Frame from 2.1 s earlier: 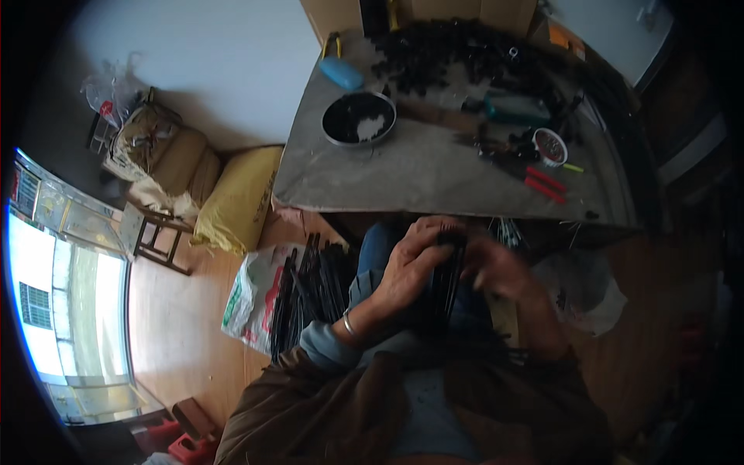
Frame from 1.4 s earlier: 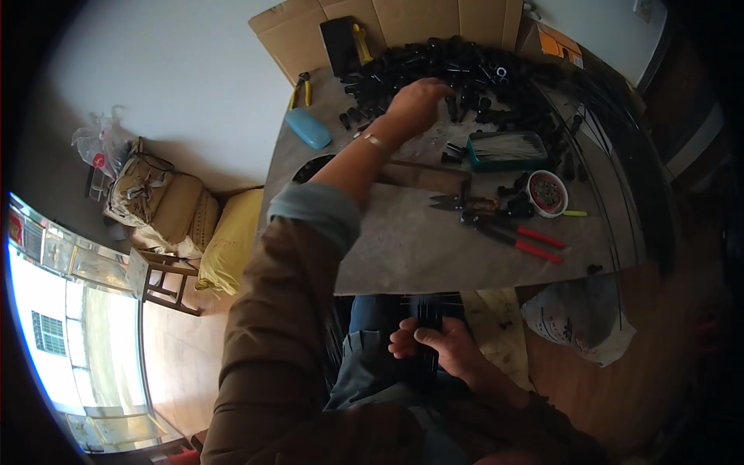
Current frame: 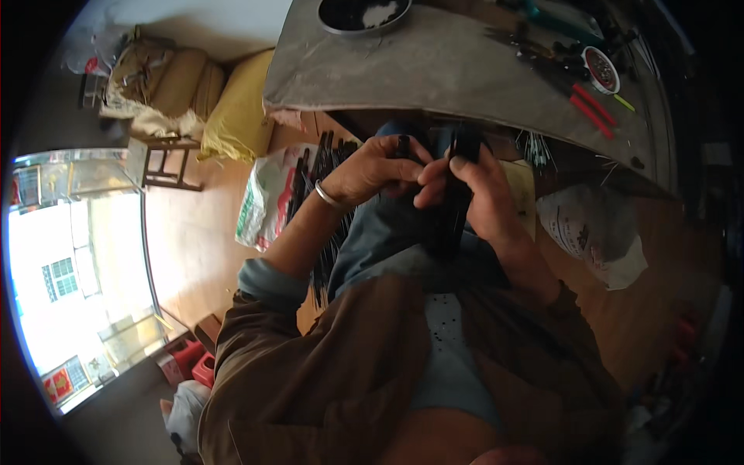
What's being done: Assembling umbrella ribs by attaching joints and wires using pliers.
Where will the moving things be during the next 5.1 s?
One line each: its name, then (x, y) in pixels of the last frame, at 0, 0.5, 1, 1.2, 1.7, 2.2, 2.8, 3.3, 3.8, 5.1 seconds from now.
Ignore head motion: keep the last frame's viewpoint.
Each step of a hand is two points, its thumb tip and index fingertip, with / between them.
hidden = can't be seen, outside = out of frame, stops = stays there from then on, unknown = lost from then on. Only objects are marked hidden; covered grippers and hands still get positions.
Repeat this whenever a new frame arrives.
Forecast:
bundle of black umbrella ribs: (458, 192) (432, 199) (440, 197) (439, 198) (437, 197) (437, 196) (438, 198) (442, 194) (441, 191) (447, 203)
black plastic flanged runner sleeve: (402, 146) (378, 115) (393, 109) (389, 108) (380, 106) (381, 103) (385, 95) (373, 107) (385, 132) (394, 145)
left hand: (424, 175)/(426, 173) (403, 116)/(413, 112) (418, 109)/(427, 102) (415, 109)/(425, 101) (411, 102)/(418, 92) (412, 101)/(417, 101) (425, 103)/(421, 102) (407, 108)/(417, 106) (429, 140)/(429, 130) (430, 148)/(435, 141)
right hand: (459, 157)/(444, 152) (428, 165)/(414, 158) (438, 161)/(424, 158) (437, 163)/(423, 164) (439, 160)/(425, 167) (437, 161)/(426, 165) (433, 161)/(429, 159) (438, 162)/(429, 155) (434, 165)/(435, 170) (442, 170)/(434, 185)

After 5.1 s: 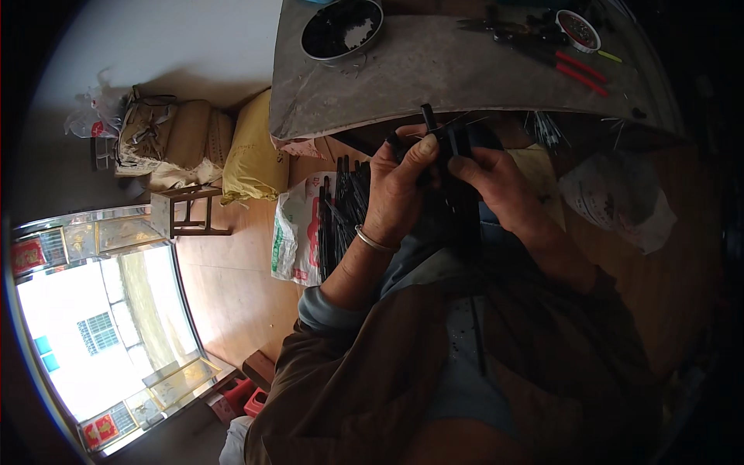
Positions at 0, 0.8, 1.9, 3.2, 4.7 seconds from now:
black plastic flanged runner sleeve: (396, 146) (414, 144) (432, 86) (432, 91) (449, 95)
left hand: (431, 142)/(435, 135) (442, 140)/(446, 133) (437, 82)/(454, 72) (426, 107)/(438, 101) (452, 146)/(459, 121)
right hand: (449, 161)/(445, 178) (444, 162)/(441, 140) (441, 145)/(443, 141) (447, 142)/(443, 138) (461, 156)/(443, 146)

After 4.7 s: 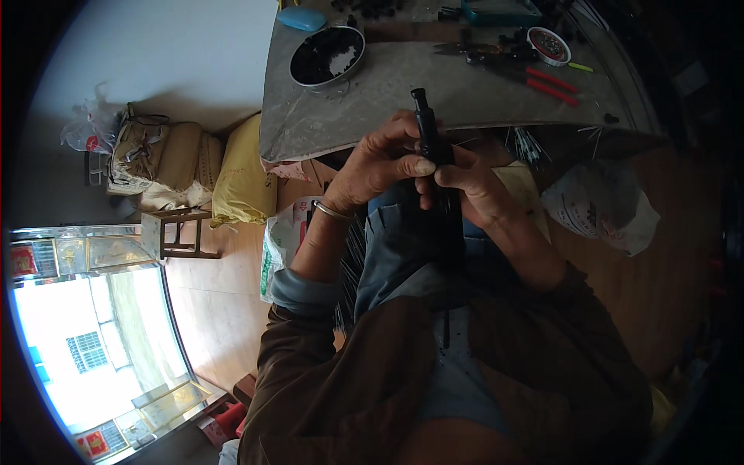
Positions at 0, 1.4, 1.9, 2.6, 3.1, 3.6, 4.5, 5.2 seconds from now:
bundle of black umbrella ribs: (446, 209) (418, 195) (404, 192) (413, 192) (409, 193) (400, 192) (413, 199) (420, 192)
black plastic flanged runner sleeve: (424, 116) (417, 108) (396, 106) (403, 110) (397, 109) (381, 111) (398, 114) (404, 109)
left hand: (428, 163)/(434, 140) (426, 157)/(420, 133) (405, 148)/(395, 127) (411, 157)/(401, 132) (413, 148)/(409, 132) (395, 138)/(385, 123) (395, 148)/(422, 145) (401, 138)/(429, 139)
right hand: (437, 172)/(421, 164) (429, 167)/(427, 167) (413, 162)/(409, 159) (415, 160)/(415, 168) (410, 164)/(418, 170) (403, 163)/(411, 169) (416, 170)/(405, 146) (414, 164)/(409, 136)

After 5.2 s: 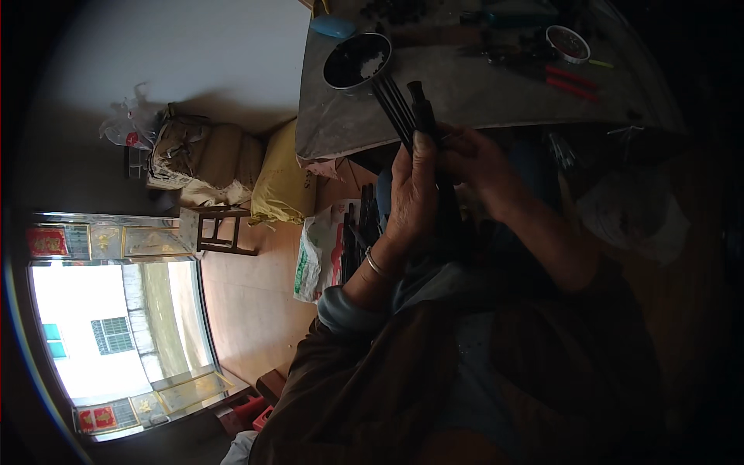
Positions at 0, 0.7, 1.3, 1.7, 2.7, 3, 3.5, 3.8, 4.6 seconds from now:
black plastic flanged runner sleeve: (422, 107) (401, 108) (426, 114) (405, 101) (426, 103) (425, 111) stops
red-handled pincers: (548, 76) (548, 76) (548, 76) (545, 71) (513, 194) (507, 199) (515, 211) (514, 187) (491, 198)
left hand: (417, 133)/(448, 135) (408, 132)/(427, 130) (440, 143)/(444, 124) (411, 123)/(434, 137) (433, 130)/(447, 139) (413, 136)/(448, 146) (414, 140)/(449, 151) (406, 140)/(441, 150) (406, 132)/(449, 147)
right hand: (433, 159)/(431, 134) (449, 146)/(449, 147) (545, 84)/(552, 82) (541, 77)/(550, 71) (522, 210)/(505, 207) (522, 197)/(520, 210) (527, 213)/(522, 234) (526, 208)/(518, 196) (501, 212)/(513, 239)

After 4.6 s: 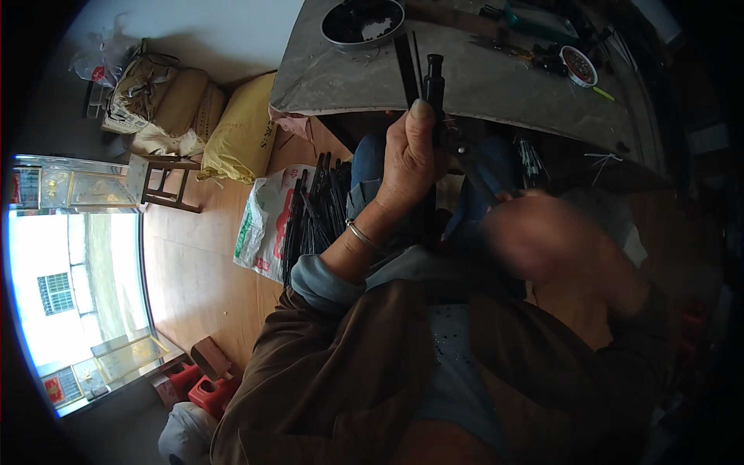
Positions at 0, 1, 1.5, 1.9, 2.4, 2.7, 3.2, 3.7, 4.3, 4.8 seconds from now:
black plastic flanged runner sleeve: (434, 83) (424, 78) (423, 76) (432, 76) (432, 82) (433, 85) (435, 87) (444, 89) (448, 85) (461, 84)
red-handled pincers: (488, 188) (516, 132) (503, 167) (495, 193) (494, 192) (494, 199) (498, 204) (487, 203) (510, 180) (509, 193)
left hand: (417, 100)/(449, 127) (431, 98)/(447, 125) (445, 98)/(448, 108) (437, 88)/(451, 116) (422, 90)/(451, 121) (421, 96)/(449, 125) (418, 95)/(451, 124) (423, 92)/(456, 124) (429, 88)/(464, 131) (437, 83)/(472, 130)
right hand: (494, 205)/(499, 234) (541, 155)/(541, 121) (503, 186)/(516, 161) (495, 224)/(487, 211) (511, 230)/(500, 216) (523, 218)/(505, 223) (529, 221)/(511, 230) (509, 219)/(492, 246) (512, 213)/(509, 186) (517, 217)/(498, 222)

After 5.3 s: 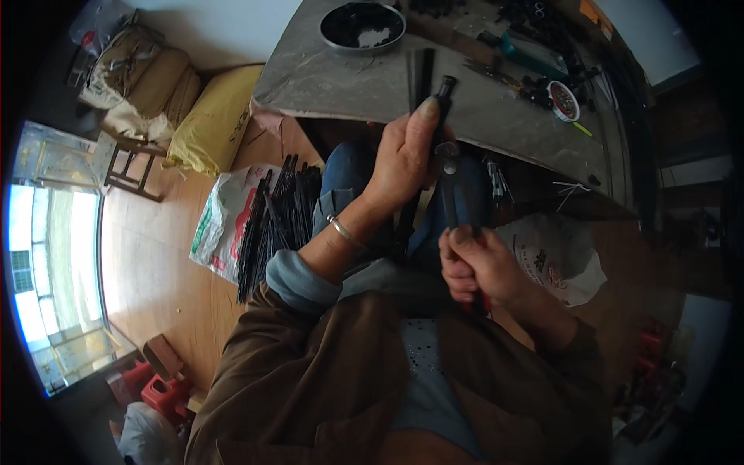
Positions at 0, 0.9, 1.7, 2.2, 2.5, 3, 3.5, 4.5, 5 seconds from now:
bundle of black umbrella ribs: (414, 174) (414, 157) (407, 173) (396, 185) (398, 183) (376, 180) (378, 180) (367, 175) (387, 174)
black plastic flanged runner sleeve: (443, 100) (431, 87) (421, 94) (408, 105) (414, 107) (378, 99) (383, 95) (369, 95) (402, 98)
red-handled pincers: (460, 219) (558, 97) (560, 93) (466, 120) (457, 105) (446, 111) (430, 119) (454, 158) (459, 216)
left hand: (426, 102)/(447, 143) (413, 88)/(440, 124) (410, 101)/(436, 131) (397, 123)/(423, 121) (404, 125)/(421, 138) (363, 111)/(407, 120) (363, 109)/(404, 113) (350, 102)/(403, 128) (377, 103)/(422, 143)
right hand: (453, 227)/(451, 254) (556, 92)/(562, 92) (544, 81)/(545, 100) (441, 110)/(428, 132) (426, 94)/(422, 110) (416, 109)/(409, 125) (406, 124)/(397, 142) (436, 161)/(427, 163) (448, 220)/(432, 219)

